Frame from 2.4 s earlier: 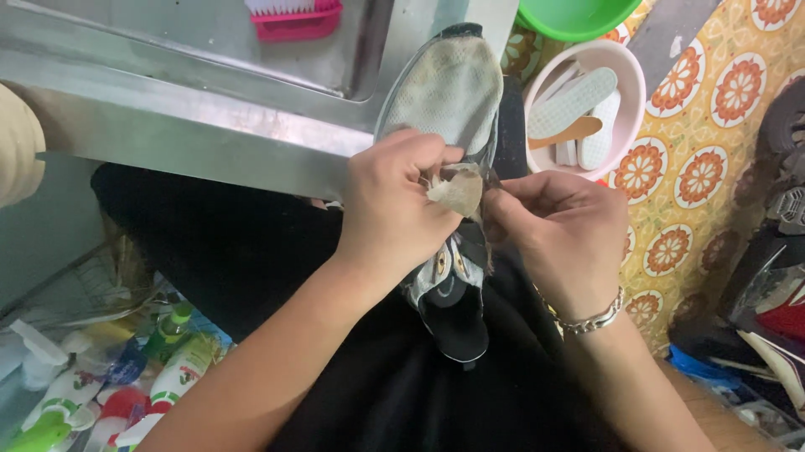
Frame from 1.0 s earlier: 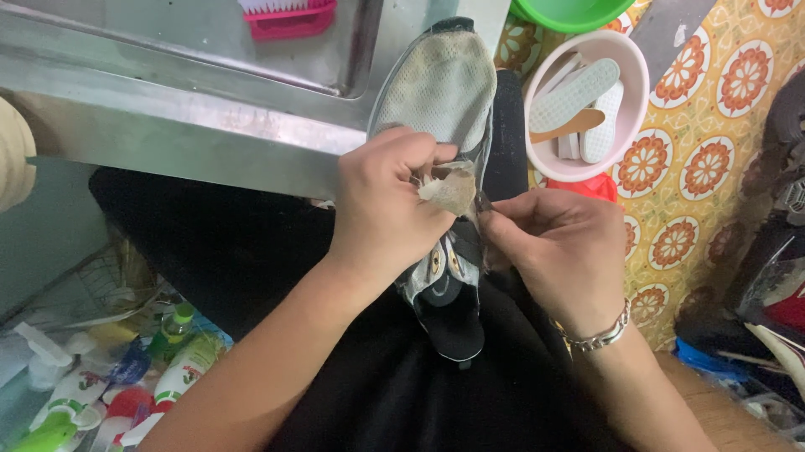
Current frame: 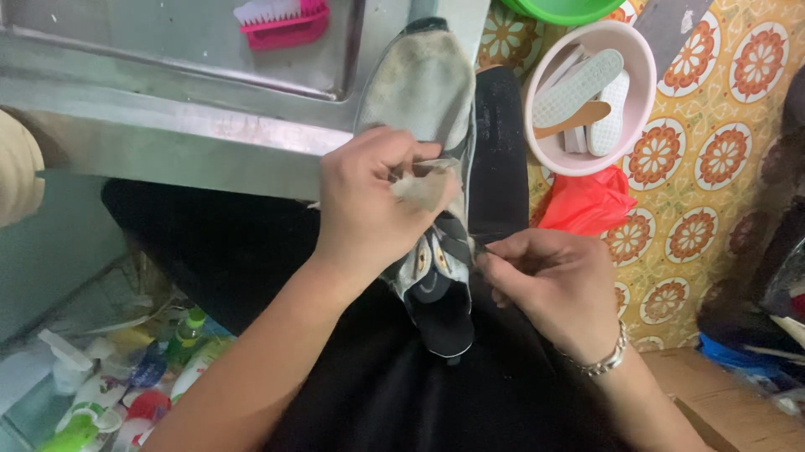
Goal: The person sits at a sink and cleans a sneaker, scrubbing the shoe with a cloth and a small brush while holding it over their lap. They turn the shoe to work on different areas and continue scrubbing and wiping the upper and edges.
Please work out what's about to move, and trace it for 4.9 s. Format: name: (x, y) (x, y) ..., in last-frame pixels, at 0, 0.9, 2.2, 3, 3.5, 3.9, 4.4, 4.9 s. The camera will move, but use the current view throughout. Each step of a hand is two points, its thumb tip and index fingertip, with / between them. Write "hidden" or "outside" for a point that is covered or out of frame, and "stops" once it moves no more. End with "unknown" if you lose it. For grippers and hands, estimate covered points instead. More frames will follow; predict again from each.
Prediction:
grey, white and black sneaker: (428, 186) (408, 200) (396, 216) (373, 230) (412, 197) (427, 112) (435, 115) (438, 114)
ragged beige cloth scrap: (425, 188) (349, 252) (390, 378) (371, 392) (394, 316) (466, 209) (454, 274) (458, 282)
small metal razor blade: (478, 251) outside outside (496, 3) (553, 16) (519, 135) (526, 102) (533, 160)
left hand: (450, 170)/(399, 191) (406, 212)/(390, 183) (412, 319)/(395, 297) (399, 328)/(384, 317) (429, 278)/(422, 274) (500, 180)/(493, 189) (542, 293)/(518, 197) (547, 281)/(502, 203)
right hand: (487, 259)/(489, 261) outside outside outside (532, 28)/(528, 19) (518, 147)/(515, 149) (528, 113)/(525, 118) (539, 178)/(555, 141)

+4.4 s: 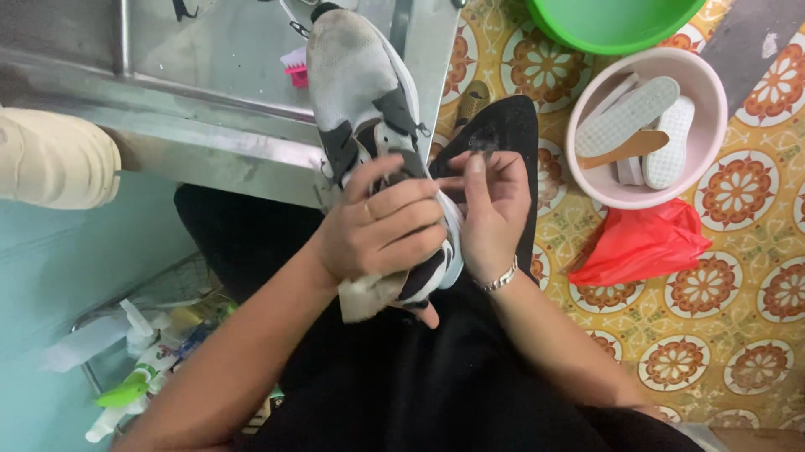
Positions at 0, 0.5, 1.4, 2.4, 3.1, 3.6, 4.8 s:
grey, white and black sneaker: (380, 157) (374, 157) (369, 162) (368, 165) (369, 168) stops
ragged beige cloth scrap: (369, 293) (369, 299) stops
small metal razor blade: (482, 147) (480, 200) (432, 205) (423, 209) (425, 212) (430, 216) (445, 232)
left hand: (450, 322)/(439, 232) (452, 311)/(425, 236) (439, 277)/(407, 242) (440, 294)/(400, 248) (438, 287)/(395, 249) (437, 291)/(397, 246) (436, 289)/(404, 243)
right hand: (482, 157)/(483, 161) (483, 217)/(502, 184) (444, 216)/(449, 197) (439, 213)/(442, 206) (440, 221)/(437, 211) (442, 225)/(443, 219) (451, 243)/(456, 235)

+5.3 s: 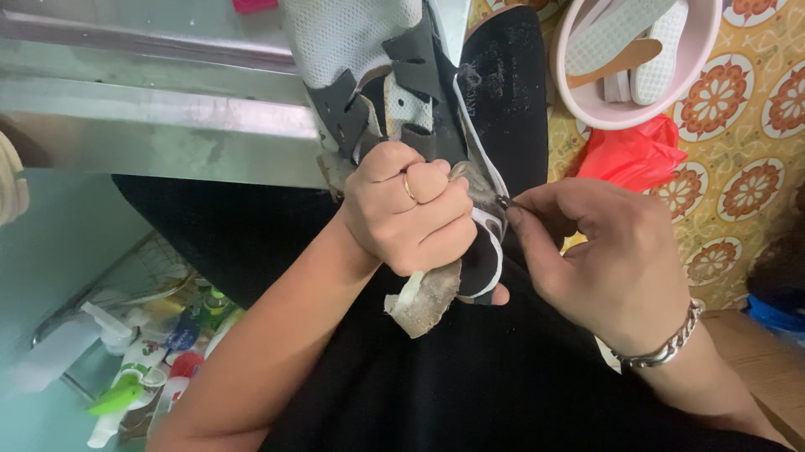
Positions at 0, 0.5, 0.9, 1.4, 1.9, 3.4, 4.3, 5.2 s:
grey, white and black sneaker: (392, 119) (394, 119) (394, 215) (326, 257) (323, 253) (383, 213) (386, 206) (293, 243)
ragged beige cloth scrap: (423, 298) (413, 296) (358, 393) outside (345, 421) (104, 328) outside outside
small metal razor blade: (504, 202) (580, 181) (462, 107) (280, 128) (303, 133) (458, 95) (481, 71) (581, 105)
left hand: (505, 263)/(457, 212) (497, 252)/(452, 215) (458, 420)/(421, 315) (378, 367)/(349, 363) (361, 366)/(350, 358) (194, 255)/(169, 267) (249, 206)/(155, 132) (314, 283)/(308, 277)
right hand: (515, 215)/(523, 206) (566, 198)/(574, 197) (461, 112)/(483, 103) (293, 144)/(305, 134) (307, 156)/(318, 141) (449, 106)/(461, 108) (477, 69)/(453, 87) (579, 117)/(547, 86)

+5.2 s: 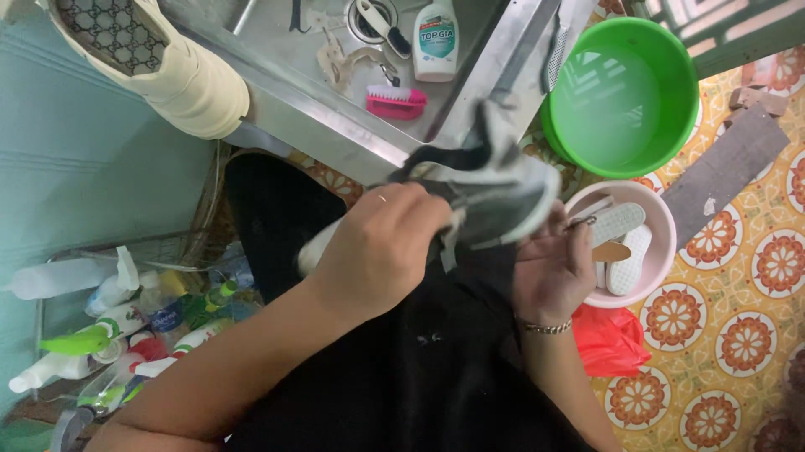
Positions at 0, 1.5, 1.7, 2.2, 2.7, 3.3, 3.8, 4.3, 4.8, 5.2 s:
grey, white and black sneaker: (447, 201) (461, 207) (456, 208) (446, 209) (441, 200) (424, 196) stops
small metal razor blade: (582, 221) (540, 208) (521, 199) (535, 193) (574, 198) (523, 182) (505, 189) stops
left hand: (440, 232)/(446, 221) (474, 191)/(455, 155) (471, 189)/(457, 151) (463, 173)/(455, 159) (472, 204)/(485, 173) (461, 189)/(466, 183) (467, 187)/(464, 185) stops
right hand: (580, 228)/(565, 206) (534, 205)/(544, 203) (517, 199)/(529, 199) (532, 202)/(525, 200) (570, 202)/(575, 198) (531, 183)/(540, 179) (512, 189)/(523, 173) (507, 187)/(517, 177) stops

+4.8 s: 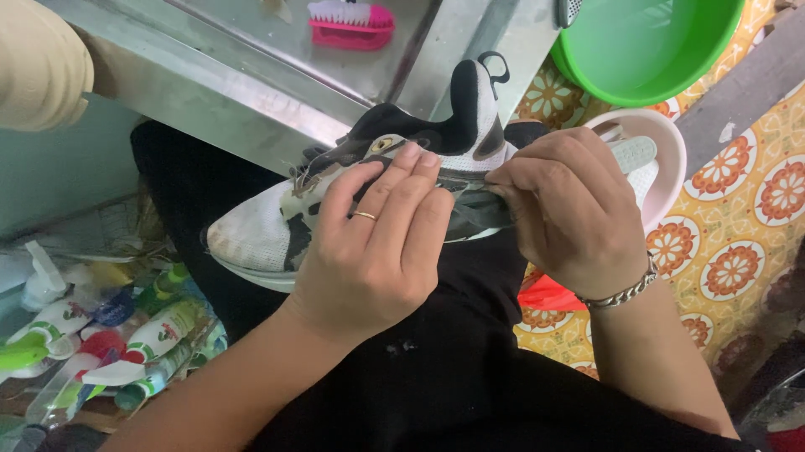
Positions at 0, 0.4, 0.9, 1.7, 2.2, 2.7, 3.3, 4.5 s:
grey, white and black sneaker: (367, 198) (367, 200) (367, 199) (368, 200) (371, 199) (368, 219) (407, 222) (412, 224)
small metal razor blade: (482, 183) (484, 185) (488, 186) (493, 188) (497, 189) (495, 98) (510, 113) (603, 125)
left hand: (435, 189)/(431, 191) (434, 188)/(430, 193) (431, 186)/(428, 191) (428, 190)/(428, 196) (436, 197)/(429, 196) (434, 223)/(448, 201) (491, 222)/(485, 213) (482, 229)/(453, 190)
right hand: (493, 176)/(506, 171) (496, 176)/(507, 171) (506, 179)/(513, 175) (511, 182)/(516, 178) (514, 184)/(523, 176) (495, 101)/(505, 97) (517, 120)/(527, 114) (588, 128)/(598, 120)

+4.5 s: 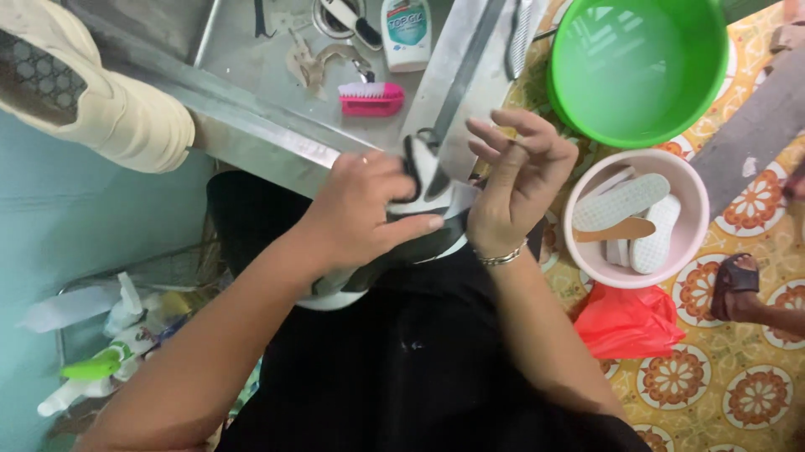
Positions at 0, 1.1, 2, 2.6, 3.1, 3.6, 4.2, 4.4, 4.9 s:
grey, white and black sneaker: (384, 226) (354, 205) (348, 196) (349, 195) stops
small metal razor blade: (519, 142) (426, 172) (370, 157) (373, 159) (377, 160) (378, 161) (373, 160) (368, 157) (360, 158)
left hand: (438, 227)/(417, 200) (356, 172)/(363, 169) (370, 179)/(370, 170) (371, 181)/(371, 168) stops
right hand: (507, 144)/(517, 139) (434, 180)/(437, 176) (377, 165)/(381, 151) (380, 166)/(384, 156) (383, 168)/(386, 159) (384, 167)/(390, 164) (381, 168)/(383, 159) (377, 167)/(376, 151) (374, 168)/(366, 154)

